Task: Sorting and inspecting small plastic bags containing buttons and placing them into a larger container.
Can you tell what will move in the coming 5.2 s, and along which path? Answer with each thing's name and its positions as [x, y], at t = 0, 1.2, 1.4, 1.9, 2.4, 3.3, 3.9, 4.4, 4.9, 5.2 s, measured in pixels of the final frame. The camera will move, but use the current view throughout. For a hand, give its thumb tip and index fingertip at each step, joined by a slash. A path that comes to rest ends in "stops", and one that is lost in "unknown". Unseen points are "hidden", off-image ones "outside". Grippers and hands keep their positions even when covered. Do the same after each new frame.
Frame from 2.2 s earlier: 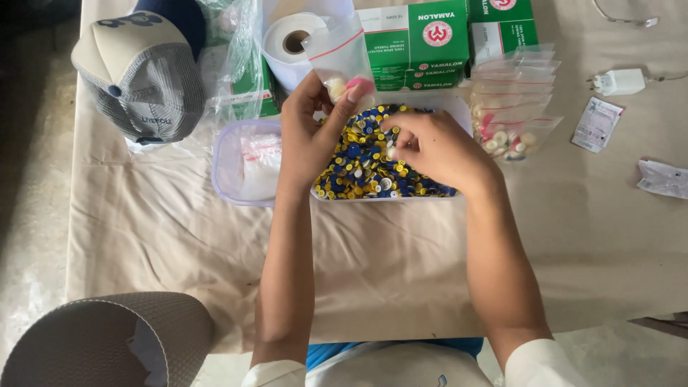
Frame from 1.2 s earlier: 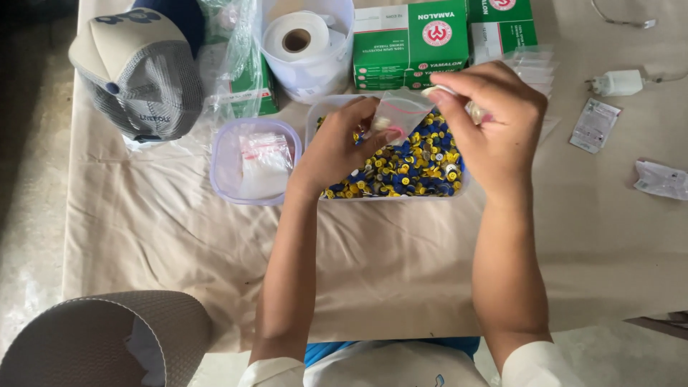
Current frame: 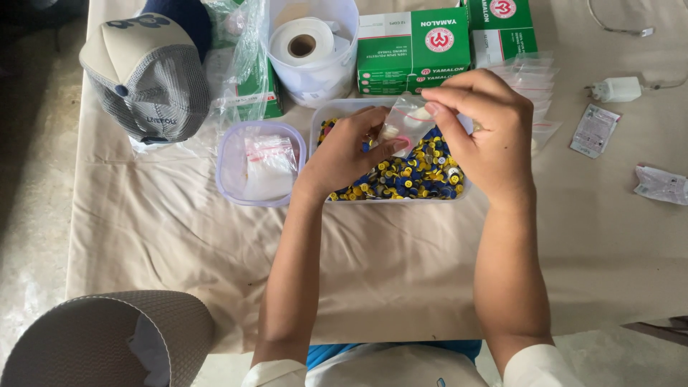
zip bag of cream and pink buttons: [404, 126] [324, 90] [325, 88] [331, 89] [333, 92] [345, 88] [351, 91] [344, 83] [378, 97] [380, 97]
cream buttons: hidden hidden hidden hidden hidden hidden [422, 143] [429, 107] [403, 134] [416, 120]
left hand: [407, 142]/[385, 144] [315, 84]/[342, 66] [319, 82]/[343, 66] [330, 85]/[349, 67] [330, 87]/[353, 72] [346, 89]/[369, 82] [355, 91]/[373, 85] [349, 90]/[366, 85] [383, 108]/[395, 96] [390, 106]/[400, 95]
right hand: [433, 95]/[425, 93] [370, 160]/[358, 138] [378, 156]/[367, 129] [376, 151]/[383, 128] [385, 136]/[365, 126] [408, 157]/[398, 155] [424, 146]/[432, 148] [429, 110]/[425, 111] [407, 135]/[401, 132] [419, 124]/[419, 115]

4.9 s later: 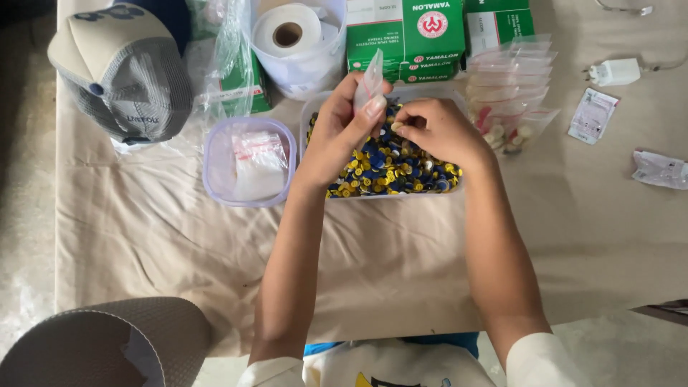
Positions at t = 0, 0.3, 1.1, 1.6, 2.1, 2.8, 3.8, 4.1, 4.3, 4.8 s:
zip bag of cream and pink buttons: [370, 90] [372, 91] [380, 96] [380, 102] [379, 110] [374, 117] [387, 124] stops
cream buttons: [398, 127] [410, 112] hidden hidden hidden hidden hidden hidden hidden hidden
left hand: [376, 102]/[387, 89] [383, 100]/[393, 88] [392, 111]/[397, 93] [400, 116]/[399, 82] [400, 128]/[397, 90] [391, 140]/[385, 101] [399, 147]/[399, 107] [401, 149]/[399, 109] [401, 150]/[399, 109] [395, 148]/[394, 108]
right hand: [401, 128]/[395, 125] [414, 116]/[413, 107] [406, 116]/[399, 113] [395, 132]/[390, 131] [404, 126]/[400, 121] [408, 131]/[403, 121] [401, 125]/[401, 127] [401, 124]/[405, 129] [401, 125]/[405, 131] [409, 109]/[403, 106]

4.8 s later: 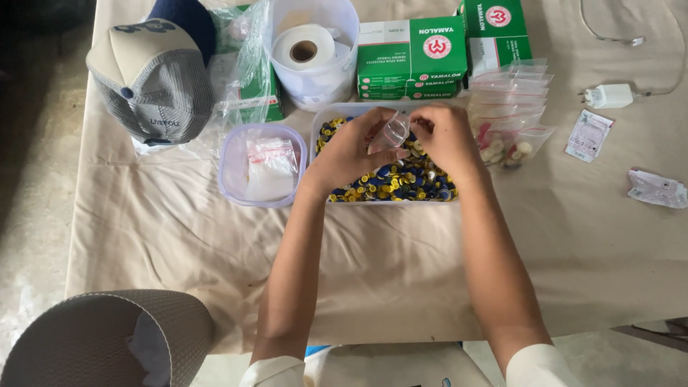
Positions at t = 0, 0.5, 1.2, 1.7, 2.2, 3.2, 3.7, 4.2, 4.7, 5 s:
zip bag of cream and pink buttons: [391, 133] [394, 137] [370, 108] [364, 93] [360, 93] [372, 100] [389, 115] [400, 124] [382, 109] [365, 122]
pale yellow buttons: hidden hidden hidden hidden [398, 131] [411, 137] [435, 99] [424, 108] hidden hidden
left hand: [399, 156]/[400, 119] [406, 162]/[409, 121] [349, 95]/[390, 69] [376, 112]/[362, 110] [374, 105]/[376, 86] [383, 114]/[382, 94] [412, 127]/[375, 125] [422, 138]/[380, 138] [401, 118]/[400, 118] [373, 112]/[401, 95]
right hand: [414, 123]/[409, 120] [420, 108]/[417, 99] [374, 141]/[378, 132] [412, 136]/[416, 121] [397, 133]/[384, 121] [413, 139]/[403, 133] [436, 98]/[431, 90] [430, 110]/[417, 92] [435, 97]/[424, 74] [390, 146]/[388, 113]

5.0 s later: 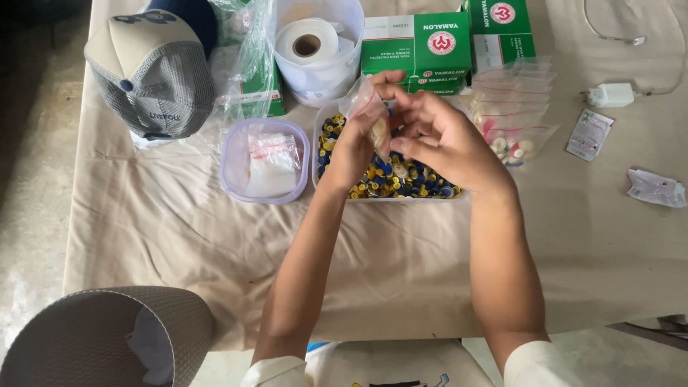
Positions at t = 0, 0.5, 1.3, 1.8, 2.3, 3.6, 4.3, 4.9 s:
zip bag of cream and pink buttons: [371, 118] [410, 84] [376, 76] [348, 72] [349, 72] [339, 72] [354, 84] [362, 94]
left hand: [380, 108]/[407, 91] [404, 107]/[400, 109] [373, 92]/[366, 89] [354, 91]/[355, 76] [354, 91]/[349, 85] [347, 86]/[333, 84] [360, 94]/[356, 83] [369, 96]/[377, 84]
right hand: [395, 142]/[393, 109] [408, 130]/[414, 114] [390, 138]/[379, 128] [395, 133]/[410, 145] [385, 138]/[373, 126] [399, 177]/[403, 168] [427, 113]/[414, 112] [382, 184]/[398, 186]

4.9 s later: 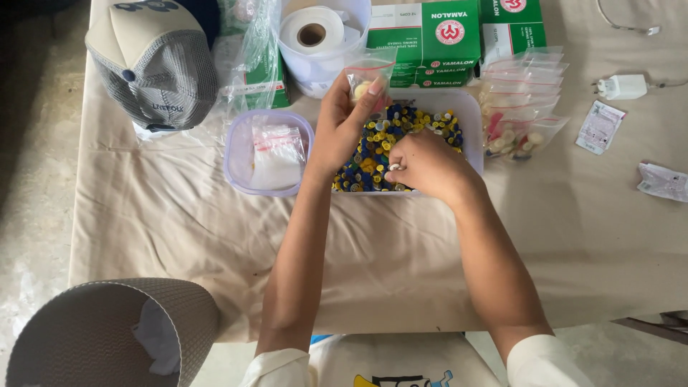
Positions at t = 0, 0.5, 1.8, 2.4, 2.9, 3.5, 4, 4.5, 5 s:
zip bag of cream and pink buttons: [369, 84] [394, 113] [421, 131] [416, 102] [408, 100] [537, 141] stops
cream buttons: [396, 167] [457, 101] hidden hidden hidden hidden hidden hidden hidden
left hand: [376, 86]/[384, 74] [375, 89]/[414, 107] [413, 111]/[431, 135] [426, 116]/[419, 132] [411, 96]/[411, 101] [403, 141]/[390, 127] stops
right hand: [387, 177]/[404, 179] [453, 109]/[456, 94] [438, 95]/[436, 93] [432, 118]/[433, 87] [399, 131]/[399, 115] [525, 157]/[533, 148] [538, 156]/[550, 145] [542, 159]/[547, 140] [517, 161]/[541, 147]

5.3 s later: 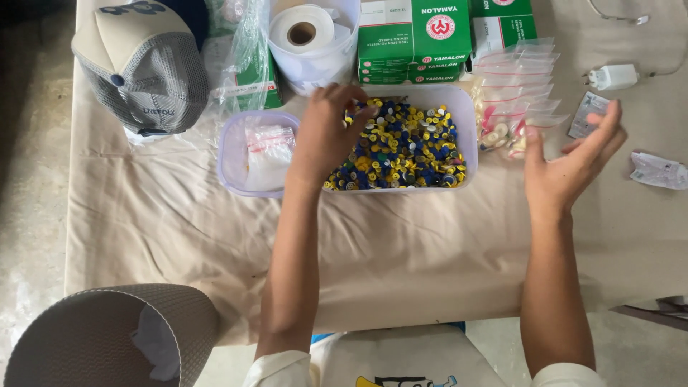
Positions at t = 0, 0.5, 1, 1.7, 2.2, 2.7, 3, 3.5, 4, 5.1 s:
empty clear zip bag: hidden hidden hidden [385, 144] [391, 128] [416, 131] [411, 132] [407, 130] [396, 140] [387, 131]
left hand: [375, 109]/[368, 104] [309, 138]/[283, 127] [285, 153]/[290, 133] [410, 122]/[390, 112] [408, 129]/[408, 98] [429, 143]/[434, 108] [427, 154]/[427, 114] [423, 152]/[423, 107] [417, 140]/[407, 144] [405, 133]/[396, 137]
right hand: [532, 128]/[616, 101] [436, 104]/[446, 72] [454, 93]/[461, 65] [419, 128]/[413, 103] [411, 129]/[413, 130] [437, 112]/[434, 122] [432, 133]/[423, 120] [427, 134]/[416, 119] [406, 156]/[396, 136] [417, 142]/[426, 116]

